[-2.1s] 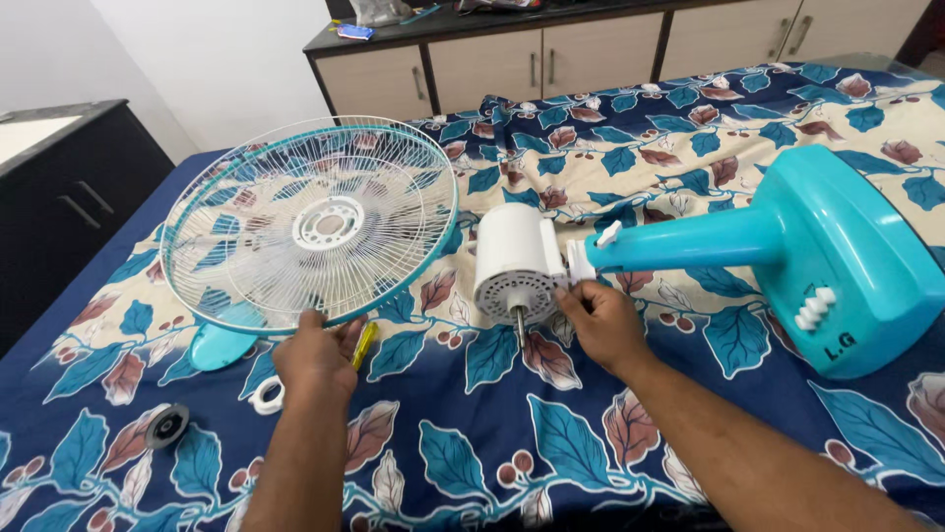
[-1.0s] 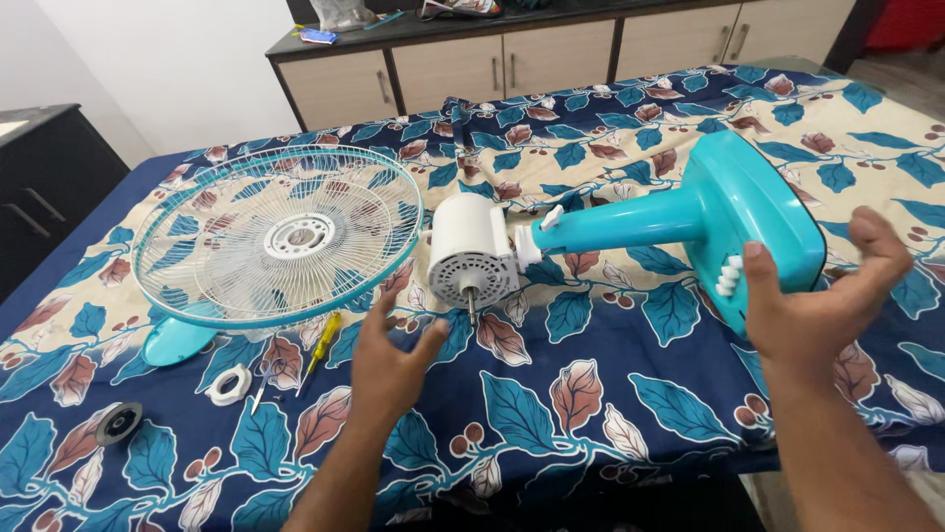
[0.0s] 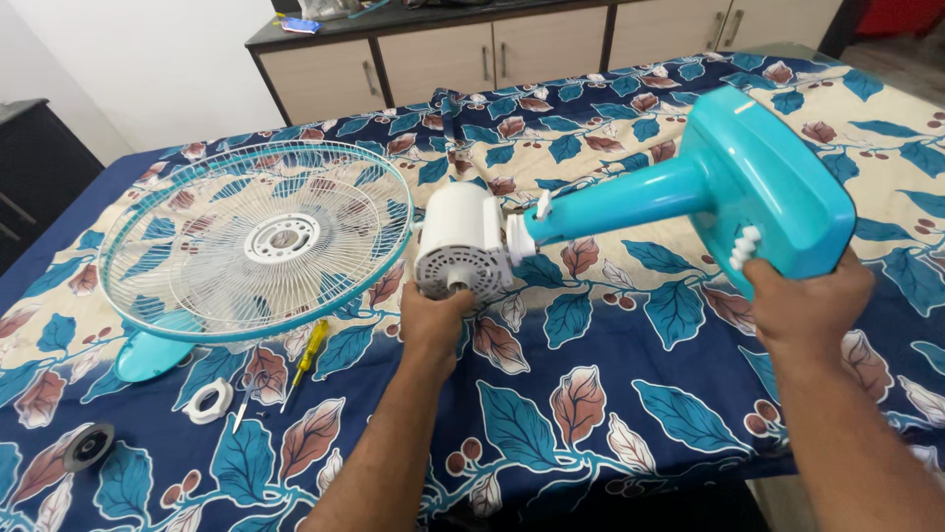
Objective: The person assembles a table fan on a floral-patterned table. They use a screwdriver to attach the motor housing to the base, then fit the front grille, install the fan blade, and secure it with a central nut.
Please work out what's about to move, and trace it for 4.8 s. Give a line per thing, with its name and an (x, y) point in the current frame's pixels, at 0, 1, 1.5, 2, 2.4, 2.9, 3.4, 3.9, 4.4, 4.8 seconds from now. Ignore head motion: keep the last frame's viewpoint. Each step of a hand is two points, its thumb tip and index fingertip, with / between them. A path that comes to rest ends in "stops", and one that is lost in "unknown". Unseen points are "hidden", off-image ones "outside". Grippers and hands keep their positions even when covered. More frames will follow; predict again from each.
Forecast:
teal fan stand with white motor: (650, 194) (628, 181) stops
teal-rimmed wire fan grille: (275, 244) (275, 244) (265, 245) (274, 247) (265, 243) (284, 234) (271, 236) (294, 231) (283, 233) (280, 239)
left hand: (473, 295)/(443, 273) (402, 291)/(397, 284) (303, 301)/(334, 324) (308, 311)/(328, 313) (306, 334)/(321, 334) (291, 379)/(318, 372) (264, 313)/(282, 316) (233, 291)/(248, 320) (226, 285)/(241, 310) (231, 302)/(209, 323)
right hand: (747, 257)/(774, 229) (658, 228)/(707, 192) (532, 274)/(547, 262) (534, 274)/(540, 270) (534, 272)/(540, 270) (534, 274)/(538, 278) (532, 278)/(535, 281) (534, 279)/(539, 283) (531, 284)/(536, 288) (497, 316)/(508, 302)

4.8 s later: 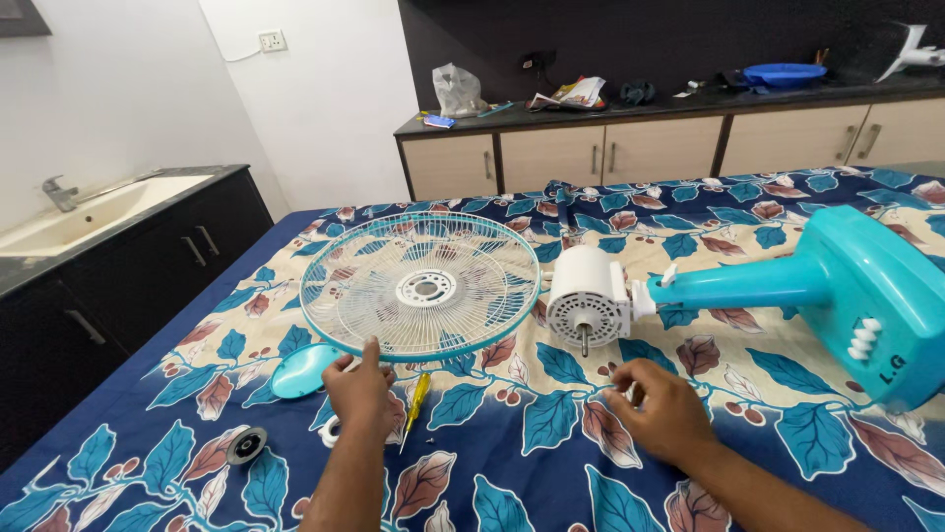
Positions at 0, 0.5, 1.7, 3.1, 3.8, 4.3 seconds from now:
white wire fan grille: (425, 288) (419, 280) (413, 294) (417, 302) (433, 287) (656, 213)
left hand: (374, 338)/(351, 352) (378, 379)/(382, 361) (394, 375)/(398, 384) (355, 371)/(377, 362) (373, 375)/(380, 367) (375, 380)/(370, 362)
right hand: (605, 391)/(617, 379) (480, 361)/(480, 319) (461, 366)/(470, 362) (469, 380)/(482, 371) (501, 338)/(504, 331) (659, 251)/(682, 240)

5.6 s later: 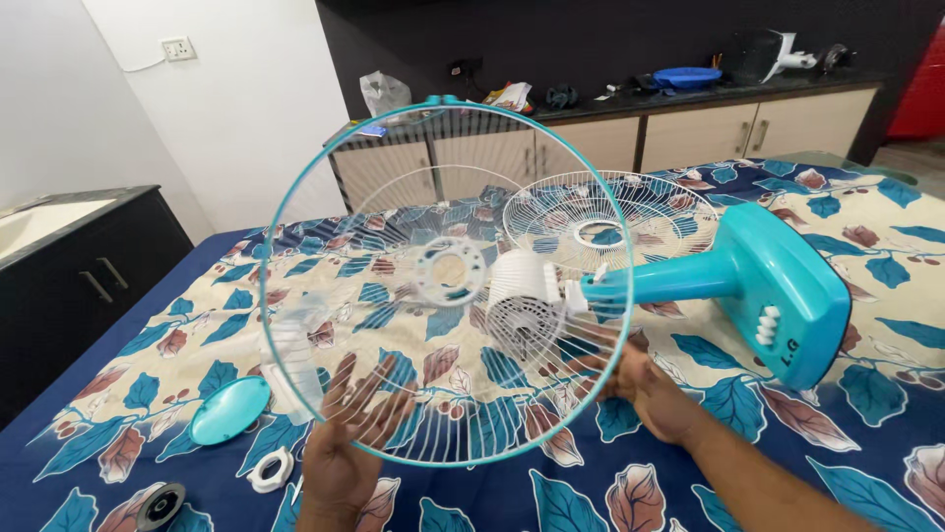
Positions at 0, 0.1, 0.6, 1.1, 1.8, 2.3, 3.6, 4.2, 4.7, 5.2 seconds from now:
teal fan stand with white motor: (679, 276) (679, 276) (679, 276) (679, 276) (679, 276) (665, 280) (657, 268) (662, 288) stops
teal-rimmed wire fan grille: (449, 273) (493, 281) (501, 282) (501, 288) (501, 302) (496, 325) (480, 270) (490, 291) stops
left hand: (352, 427)/(356, 356) (386, 417)/(381, 352) (418, 413)/(387, 362) (411, 415)/(391, 361) (376, 416)/(369, 368) (356, 425)/(357, 375) (417, 385)/(353, 379) (452, 399)/(408, 376) (449, 397)/(406, 374) (449, 399)/(397, 378)
right hand: (635, 356)/(593, 340) (626, 368)/(598, 344) (617, 373)/(604, 334) (630, 350)/(607, 336) (784, 338)/(899, 323) (753, 342)/(831, 327) (765, 271)/(836, 269) (758, 310)/(868, 280) (589, 394)/(585, 346) (606, 350)/(623, 292)

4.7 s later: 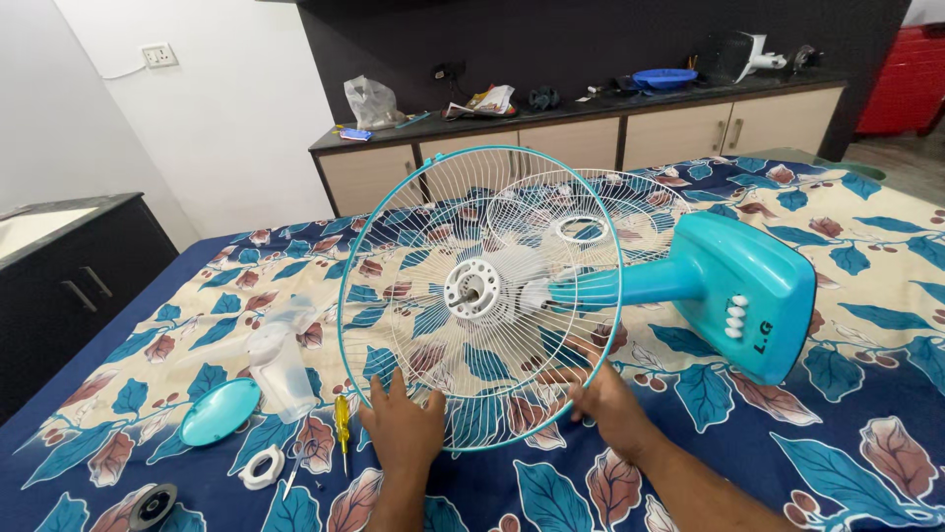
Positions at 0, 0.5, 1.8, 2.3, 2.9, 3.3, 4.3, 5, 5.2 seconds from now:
teal fan stand with white motor: (638, 284) (634, 279) (676, 272) (677, 274) (684, 279) (686, 292) (665, 280) (682, 281) (687, 282)
teal-rimmed wire fan grille: (472, 290) (471, 291) (491, 294) (492, 300) (496, 298) (492, 297) (509, 303) (530, 312) (535, 314)
left hand: (435, 392)/(393, 371) (435, 394)/(384, 375) (457, 402)/(419, 378) (448, 402)/(415, 365) (505, 328)/(478, 295) (505, 326)/(481, 296) (494, 283)/(486, 294) (529, 301)/(521, 294) (545, 308)/(538, 300)
right hand: (567, 384)/(564, 339) (584, 342)/(598, 286) (595, 308)/(584, 256) (599, 311)/(584, 261) (590, 308)/(583, 254) (614, 322)/(646, 273) (671, 301)/(706, 238) (527, 385)/(541, 280) (536, 386)/(552, 284)

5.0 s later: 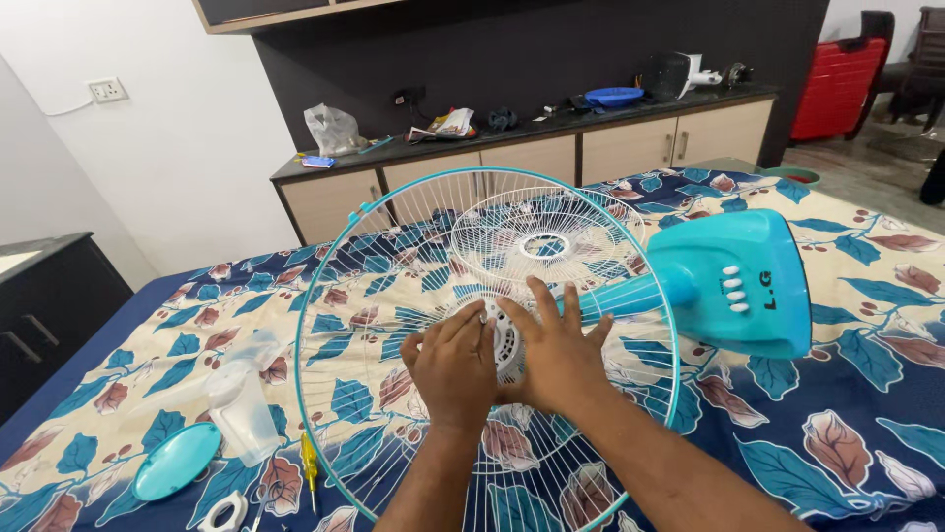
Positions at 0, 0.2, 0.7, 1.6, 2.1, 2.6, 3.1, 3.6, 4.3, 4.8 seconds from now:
white plastic ring nut: (223, 516) (223, 516) (223, 516) (223, 516) (223, 516) (225, 519) (228, 522) (452, 345) (490, 334) (493, 330)
left hand: (490, 323)/(482, 317) (506, 330)/(499, 321) (509, 322)/(506, 314) (504, 330)/(500, 316) (368, 383)/(324, 358) (224, 457)/(212, 457) (248, 523)/(219, 512) (474, 366)/(441, 319) (491, 360)/(468, 289) (468, 341)/(479, 309)
right hand: (494, 409)/(502, 301) (504, 408)/(513, 304) (500, 403)/(522, 303) (495, 406)/(515, 304) (491, 406)/(517, 305) (490, 404)/(520, 307) (493, 404)/(522, 307) (490, 403)/(516, 307) (490, 404)/(515, 305) (494, 402)/(510, 313)

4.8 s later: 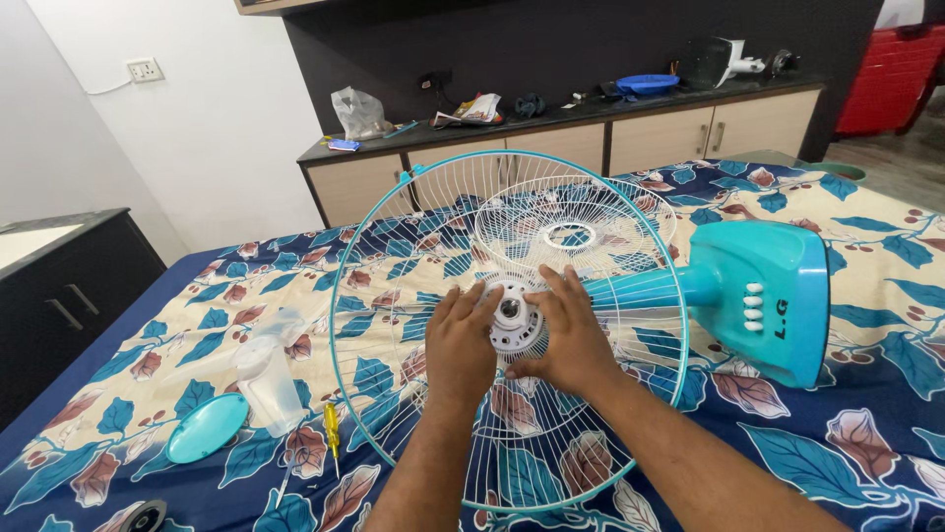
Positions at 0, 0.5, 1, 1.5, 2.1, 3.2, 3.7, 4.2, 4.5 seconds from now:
left hand: (485, 320)/(497, 290) (528, 376)/(466, 276) stops
right hand: (508, 381)/(527, 295) (513, 334)/(514, 278) (507, 334)/(511, 281) (512, 333)/(518, 279) (506, 350)/(537, 317) (509, 357)/(541, 336) (505, 353)/(527, 296) (512, 352)/(527, 308) (511, 354)/(515, 280)

